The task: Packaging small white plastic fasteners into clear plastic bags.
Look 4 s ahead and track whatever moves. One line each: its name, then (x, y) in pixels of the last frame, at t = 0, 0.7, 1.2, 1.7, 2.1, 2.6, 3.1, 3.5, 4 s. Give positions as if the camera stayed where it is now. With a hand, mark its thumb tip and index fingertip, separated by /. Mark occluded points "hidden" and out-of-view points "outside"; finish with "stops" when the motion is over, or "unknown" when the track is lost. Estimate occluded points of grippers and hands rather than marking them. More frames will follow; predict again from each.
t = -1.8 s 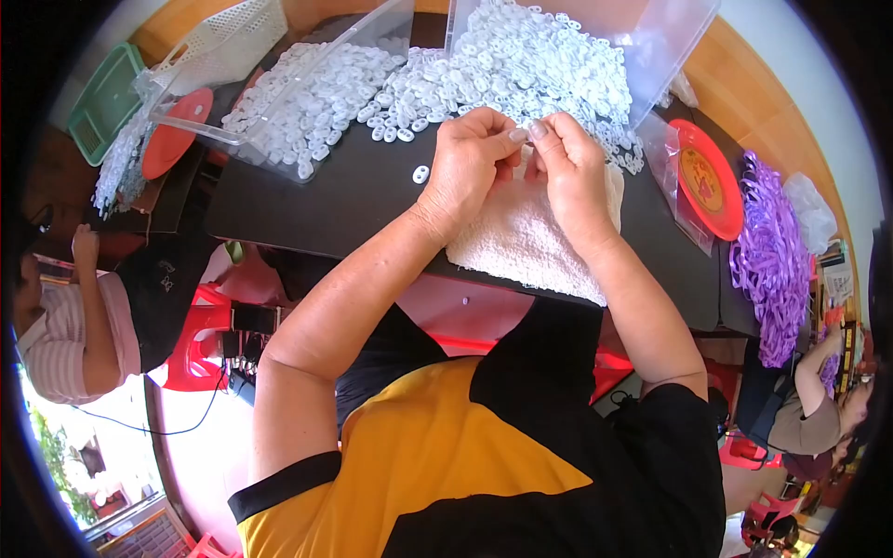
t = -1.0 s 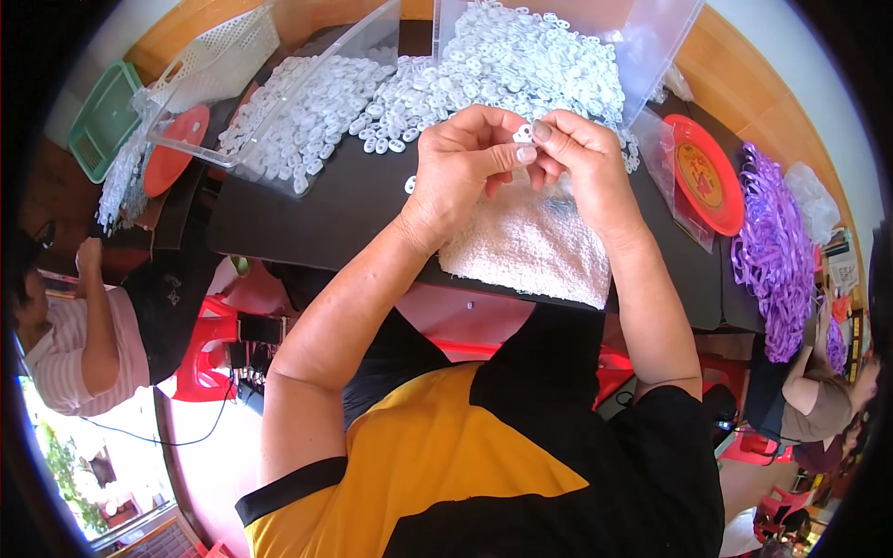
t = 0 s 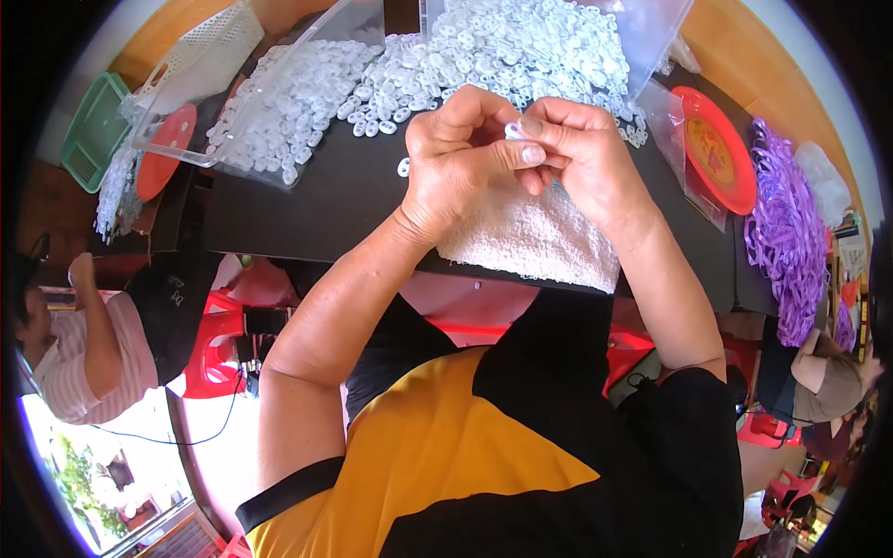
white oval plastic fastener: (515, 131) (528, 100) (518, 107) (506, 110) (514, 110) (524, 110) (519, 111) (526, 106) (528, 114)
left hand: (538, 148)/(517, 131) (522, 118)/(510, 108) (511, 116)/(510, 125) (500, 112)/(504, 117) (509, 112)/(509, 122) (515, 114)/(513, 126) (515, 113)/(513, 121) (516, 111)/(514, 121) (522, 120)/(519, 128)
right hand: (527, 118)/(528, 146) (539, 95)/(535, 112) (525, 104)/(523, 112) (565, 83)/(558, 96) (542, 94)/(538, 104) (534, 103)/(534, 112) (528, 103)/(532, 118) (534, 98)/(537, 116) (535, 103)/(539, 121)

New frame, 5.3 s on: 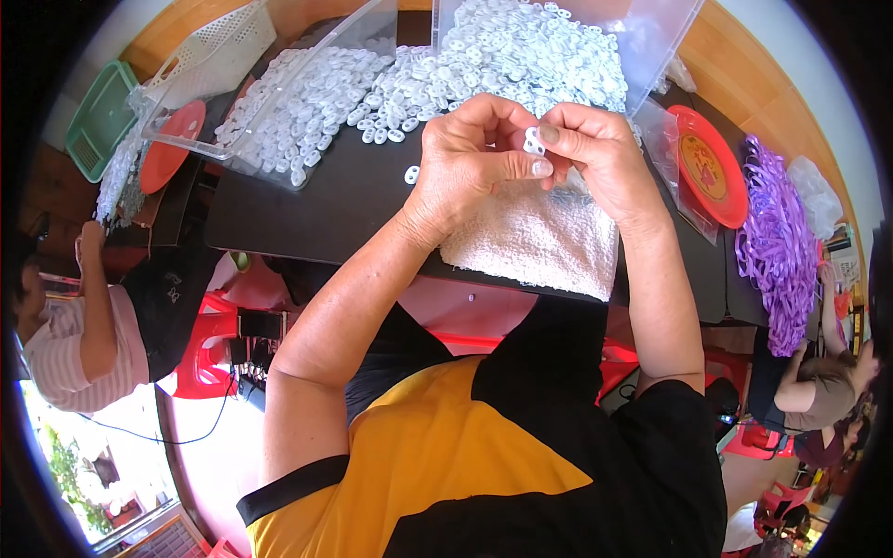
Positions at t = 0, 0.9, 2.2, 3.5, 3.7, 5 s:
white oval plastic fastener: (533, 141) (531, 148) (520, 153) (534, 143) (534, 149) hidden
left hand: (550, 168)/(532, 130) (551, 170)/(532, 139) (542, 169)/(518, 153) (541, 164)/(534, 135) (539, 162)/(527, 143) (401, 65)/(389, 49)
right hand: (543, 124)/(545, 148) (539, 132)/(540, 153) (526, 144)/(533, 166) (546, 131)/(544, 153) (544, 141)/(545, 162) (574, 87)/(567, 103)

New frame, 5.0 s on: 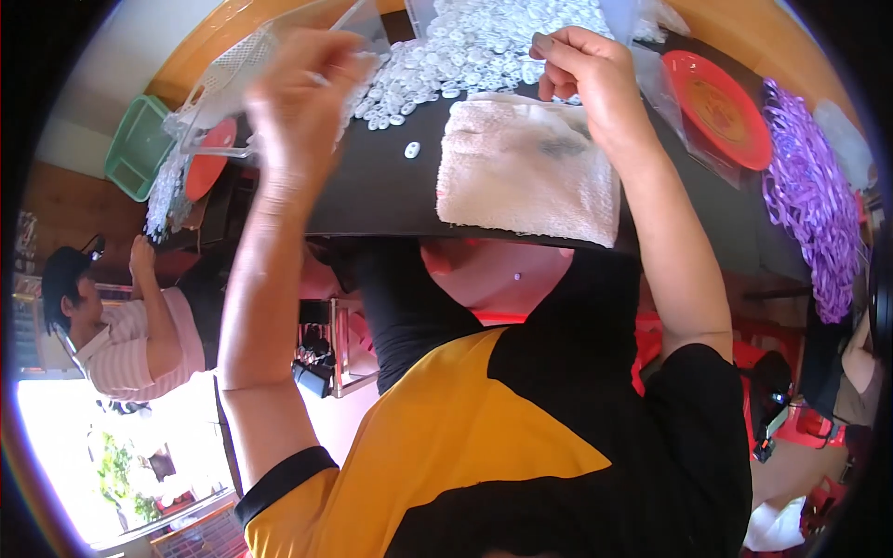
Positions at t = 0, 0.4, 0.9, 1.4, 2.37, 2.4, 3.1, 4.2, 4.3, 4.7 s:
small clear plastic bag: hidden (557, 41) (534, 66) (492, 112) (505, 121) (504, 121) (489, 124) (501, 116) (512, 112) (523, 112)
left hand: (367, 59)/(355, 49) (539, 140)/(540, 132) (506, 132)/(505, 115) (488, 124)/(487, 106) (500, 141)/(499, 135) (501, 141)/(500, 135) (484, 120)/(488, 124) (471, 101)/(473, 109) (487, 91)/(485, 94) (495, 87)/(494, 86)
right hand: (535, 42)/(536, 60) (553, 38)/(552, 51) (532, 66)/(541, 77) (510, 126)/(508, 119) (513, 126)/(518, 124) (513, 125)/(517, 124) (512, 129)/(499, 115) (528, 98)/(524, 103) (529, 84)/(525, 87) (526, 91)/(523, 93)

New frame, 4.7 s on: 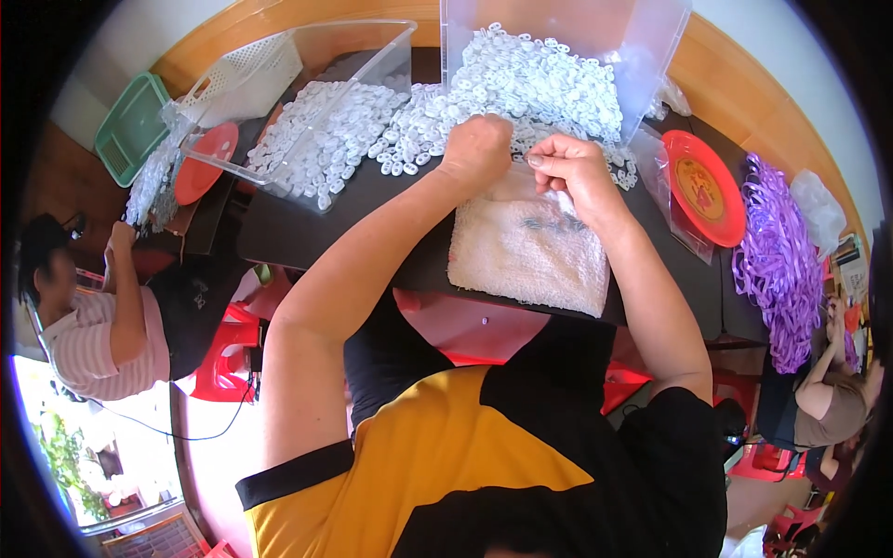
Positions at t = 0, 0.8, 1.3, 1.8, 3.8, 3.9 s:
left hand: (501, 146)/(500, 144) (516, 173)/(509, 168) (505, 165)/(505, 173) stops

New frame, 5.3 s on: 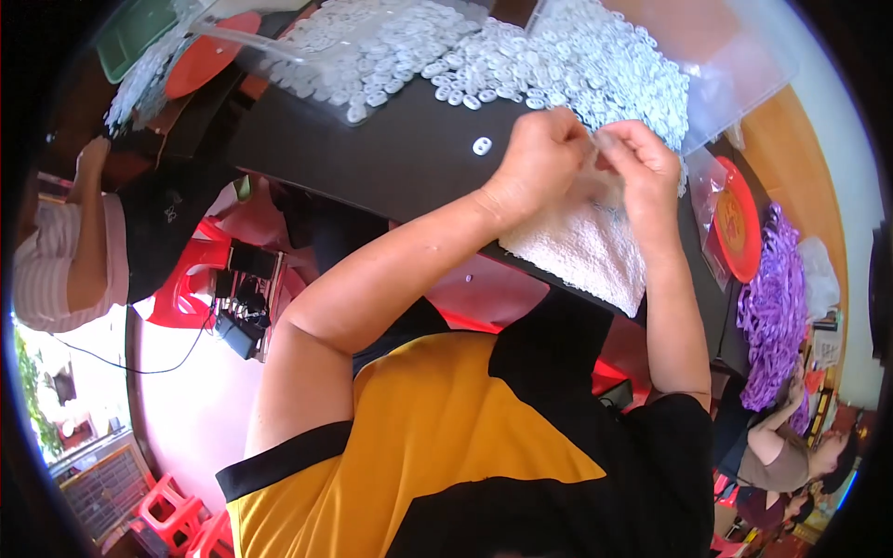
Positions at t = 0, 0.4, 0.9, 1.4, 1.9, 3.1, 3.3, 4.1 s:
white oval plastic fastener: (481, 145) (483, 146) (489, 148) (573, 151) hidden (632, 130) (624, 130) (631, 137)
left hand: (587, 154)/(584, 152) (597, 198)/(614, 182) (597, 198)/(611, 188) (553, 93)/(561, 98) (580, 85)/(586, 91) (611, 127)/(607, 131) (611, 128)/(608, 134) (623, 140)/(615, 137)
right hand: (606, 133)/(603, 139) (495, 144)/(489, 129) (499, 151)/(502, 134) (584, 150)/(587, 141) (564, 146)/(564, 137) (640, 130)/(632, 123) (634, 131)/(627, 127) (644, 137)/(634, 147)

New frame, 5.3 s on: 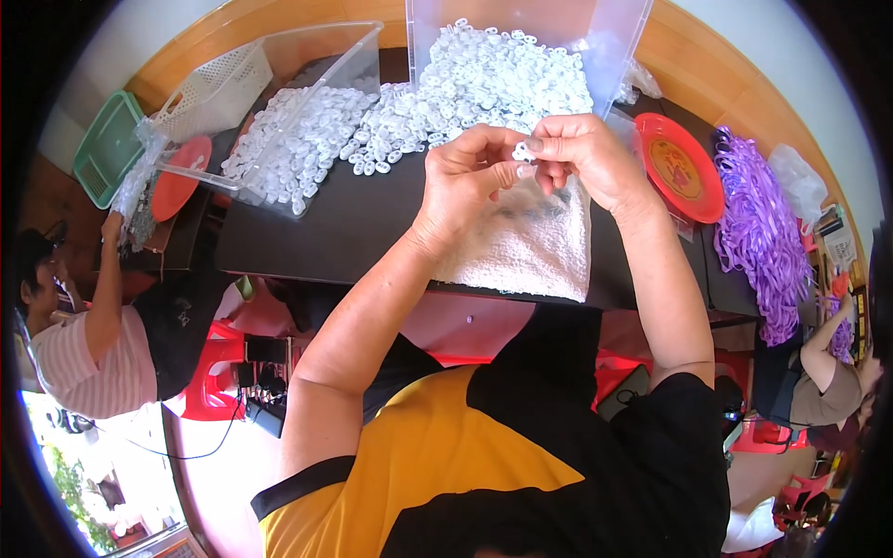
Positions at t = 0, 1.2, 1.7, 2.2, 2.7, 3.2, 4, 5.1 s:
white oval plastic fastener: (523, 152) (520, 168) (521, 177) (518, 165) (491, 129) hidden hidden hidden
left hand: (525, 167)/(517, 146) (533, 185)/(516, 162) (535, 191)/(517, 170) (536, 179)/(516, 162) (495, 138)/(470, 126) (308, 89)/(298, 85) (489, 167)/(487, 177) (485, 140)/(470, 138)
right hand: (530, 141)/(541, 161) (528, 153)/(529, 173) (531, 159)/(529, 181) (529, 153)/(531, 177) (524, 145)/(524, 167) (525, 145)/(526, 167) (513, 167)/(505, 156) (505, 186)/(500, 181)

